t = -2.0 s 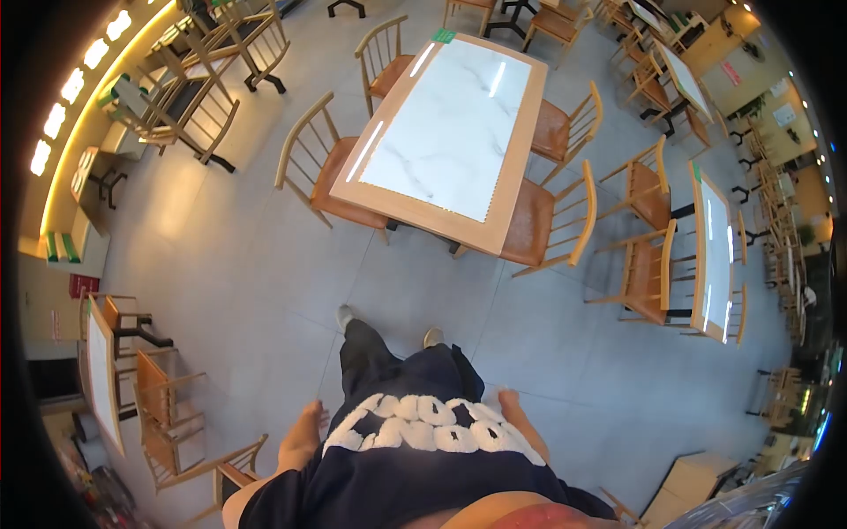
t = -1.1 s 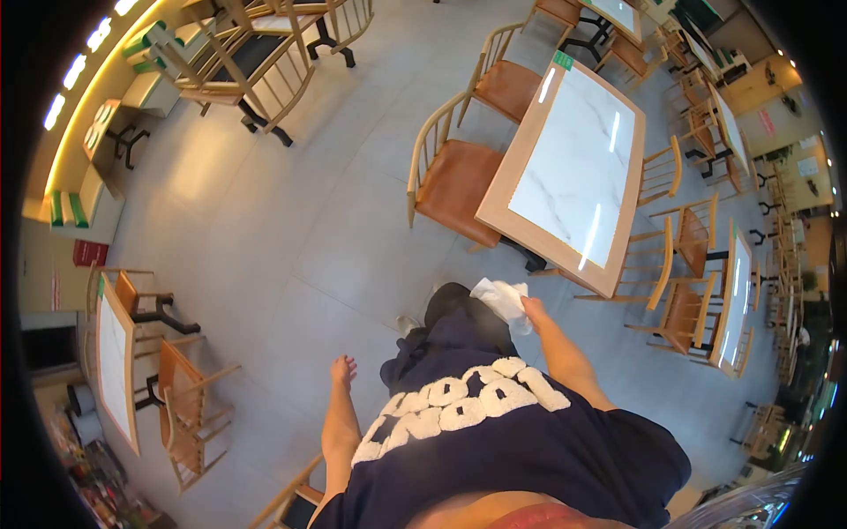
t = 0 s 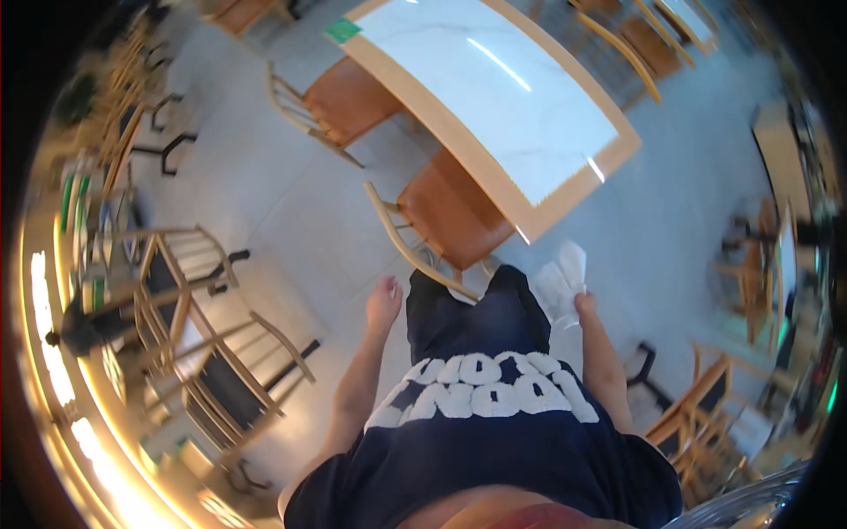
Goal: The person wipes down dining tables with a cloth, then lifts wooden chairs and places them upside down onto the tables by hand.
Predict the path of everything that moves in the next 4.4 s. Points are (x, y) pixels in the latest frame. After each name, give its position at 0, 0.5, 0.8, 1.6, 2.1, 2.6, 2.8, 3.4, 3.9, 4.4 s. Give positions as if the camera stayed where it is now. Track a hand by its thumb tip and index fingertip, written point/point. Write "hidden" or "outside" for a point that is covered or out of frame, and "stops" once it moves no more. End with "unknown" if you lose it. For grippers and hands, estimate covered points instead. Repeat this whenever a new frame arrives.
white cloth: (561, 280) (487, 410) (451, 430) (589, 409) (640, 318) (515, 96) (492, 105) (450, 128) (446, 139) (439, 166)
wooden chair with brown seat: (450, 212) (450, 218) (475, 224) (522, 367) (563, 299) (554, 232) (548, 222) (517, 194) (520, 192) (526, 187)
left hand: (403, 291)/(395, 281) (432, 288)/(435, 271) (485, 304)/(479, 285) (504, 370)/(498, 364) (435, 233)/(431, 192) (427, 192)/(420, 186) (424, 184)/(421, 187) (417, 175)/(422, 173) (398, 195)/(398, 192) (306, 166)/(309, 162)
right hand: (574, 296)/(577, 292) (479, 432)/(481, 426) (444, 448)/(446, 440) (571, 437)/(580, 423) (616, 355)/(613, 338) (491, 126)/(502, 127) (468, 134)/(475, 136) (417, 166)/(428, 163) (418, 173)/(433, 164) (420, 192)/(435, 189)

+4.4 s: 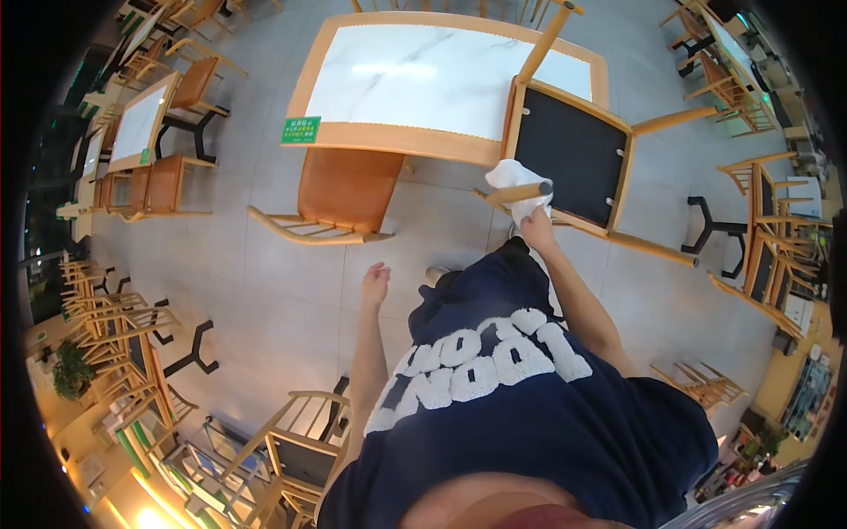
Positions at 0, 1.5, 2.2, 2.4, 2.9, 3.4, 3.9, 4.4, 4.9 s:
white cloth: (519, 186) (288, 222) (314, 257) (317, 267) (256, 326) (193, 251) (200, 223) (341, 221) (273, 236)
wooden chair with brown seat: (569, 156) (508, 128) stops
wooden chair with brown seat: (347, 192) (332, 185) (342, 190) (350, 227) (353, 319) (300, 250) (283, 124) (375, 100) (358, 114)
left hand: (387, 268)/(383, 263) (293, 234)/(291, 220) (319, 254)/(323, 240) (325, 258)/(327, 249) (253, 308)/(262, 295) (185, 238)/(191, 227) (193, 213)/(194, 207) (330, 210)/(332, 216) (263, 238)/(263, 239)
right hand: (523, 218)/(528, 207) (318, 210)/(332, 206) (340, 376)/(349, 377) (349, 386)/(354, 385) (384, 372)/(373, 347) (280, 260)/(293, 264) (157, 151)/(176, 148) (254, 132)/(266, 122) (291, 168)/(299, 159)

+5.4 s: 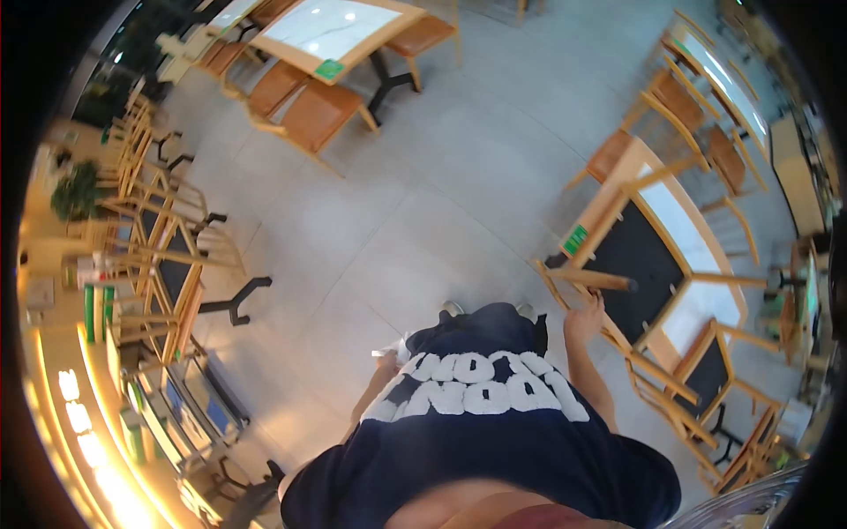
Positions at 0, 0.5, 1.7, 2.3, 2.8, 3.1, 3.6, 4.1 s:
white cloth: (392, 352) (341, 293) (242, 264) (227, 148) (269, 114) (270, 127) (270, 126) (229, 131)
wooden chair with brown seat: (318, 115) (318, 115) (318, 115) (318, 115) (315, 116) (317, 118) (311, 140) (303, 201)
left hand: (396, 347)/(393, 347) (337, 296)/(336, 295) (241, 258)/(242, 261) (228, 148)/(227, 147) (259, 126)/(268, 120) (260, 133)/(270, 128) (268, 124)/(275, 121) (224, 128)/(233, 126)
right hand: (576, 309)/(596, 294) (498, 288)/(502, 293) (114, 121)/(102, 122) (248, 81)/(249, 76) (235, 102)/(242, 99) (221, 135)/(230, 135) (227, 192)/(234, 194) (265, 200)/(275, 198)

